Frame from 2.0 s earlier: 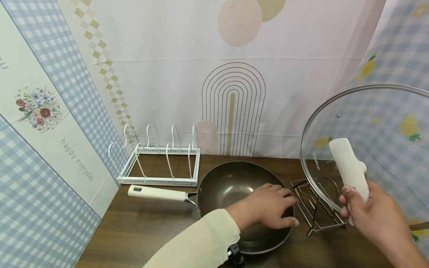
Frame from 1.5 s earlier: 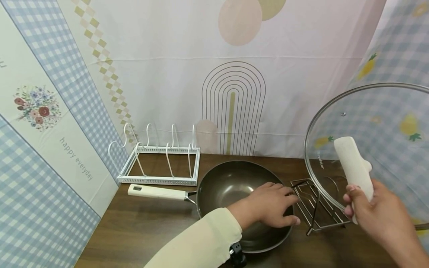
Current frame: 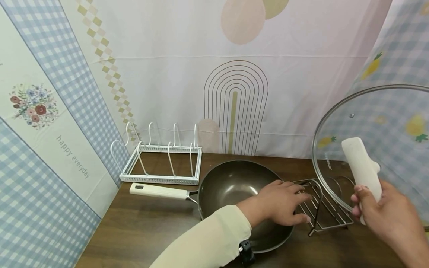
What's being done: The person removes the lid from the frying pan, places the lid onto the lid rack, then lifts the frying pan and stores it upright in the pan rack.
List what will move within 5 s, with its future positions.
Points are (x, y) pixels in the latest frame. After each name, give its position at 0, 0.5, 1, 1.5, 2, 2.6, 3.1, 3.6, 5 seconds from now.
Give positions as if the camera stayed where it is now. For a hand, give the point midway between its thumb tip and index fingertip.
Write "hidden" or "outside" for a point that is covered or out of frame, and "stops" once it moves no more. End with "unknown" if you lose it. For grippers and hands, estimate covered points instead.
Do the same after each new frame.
glass lid with white handle: (382, 156) (383, 157) (383, 159) (383, 161) (382, 161) (381, 163) (381, 163) (381, 164) (376, 166)
left hand: (311, 208) (313, 208) (316, 208) (317, 205) (319, 203) (321, 201) (321, 200) (321, 199) (325, 199)

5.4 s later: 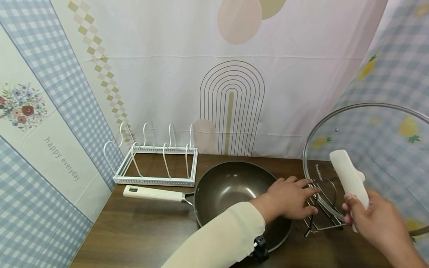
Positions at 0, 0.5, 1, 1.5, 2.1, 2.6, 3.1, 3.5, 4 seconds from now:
glass lid with white handle: (371, 169) (371, 170) (370, 172) (367, 173) (365, 175) (364, 175) stops
right hand: (348, 197) (346, 198) (345, 199) (342, 201) (340, 202) (339, 203) (338, 203) stops

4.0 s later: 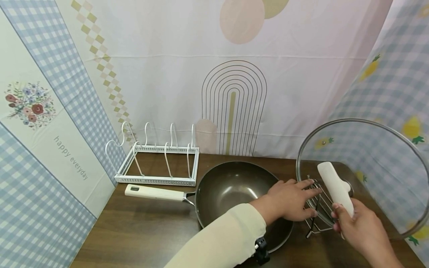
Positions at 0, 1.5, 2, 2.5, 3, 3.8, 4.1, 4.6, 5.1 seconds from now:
glass lid with white handle: (363, 179) (358, 181) (357, 182) (356, 181) (355, 181) (356, 182) stops

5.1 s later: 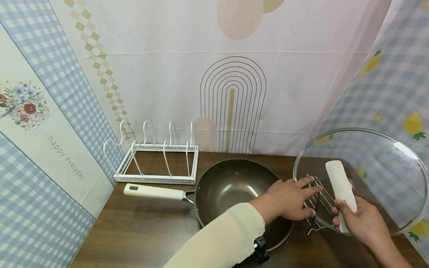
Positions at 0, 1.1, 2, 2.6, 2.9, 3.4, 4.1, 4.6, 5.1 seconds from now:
right hand: (337, 201) (344, 201) (347, 197) (333, 194) (320, 196) (304, 197) (288, 204) (285, 205) (283, 212)

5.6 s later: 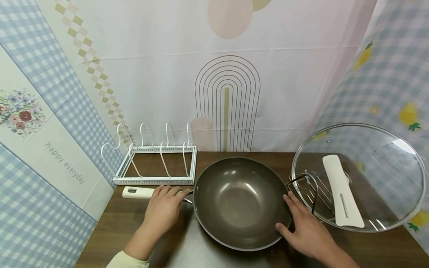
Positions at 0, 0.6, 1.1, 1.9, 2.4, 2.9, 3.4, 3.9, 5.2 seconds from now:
dark frying pan with white handle: (242, 203) (243, 201) (242, 201) (242, 198) (241, 192) (240, 188) (241, 188) (240, 186) (239, 178)
left hand: (187, 194) (187, 197) (175, 197) (174, 199) (176, 196) (176, 194) (177, 194) (178, 195) (174, 197)
right hand: (281, 208) (281, 202) (289, 205) (287, 205) (286, 196) (285, 191) (282, 199) (277, 204) (279, 191)

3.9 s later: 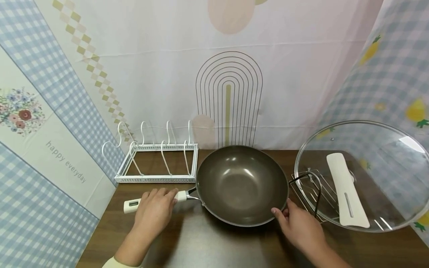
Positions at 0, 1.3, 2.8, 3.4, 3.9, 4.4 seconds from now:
dark frying pan with white handle: (242, 185) (241, 177) (239, 170) (238, 170) stops
left hand: (179, 194) (175, 195) (182, 213) (194, 226) (203, 223) (213, 222)
right hand: (280, 203) (282, 189) (276, 192) (271, 194) (270, 192) (267, 191)

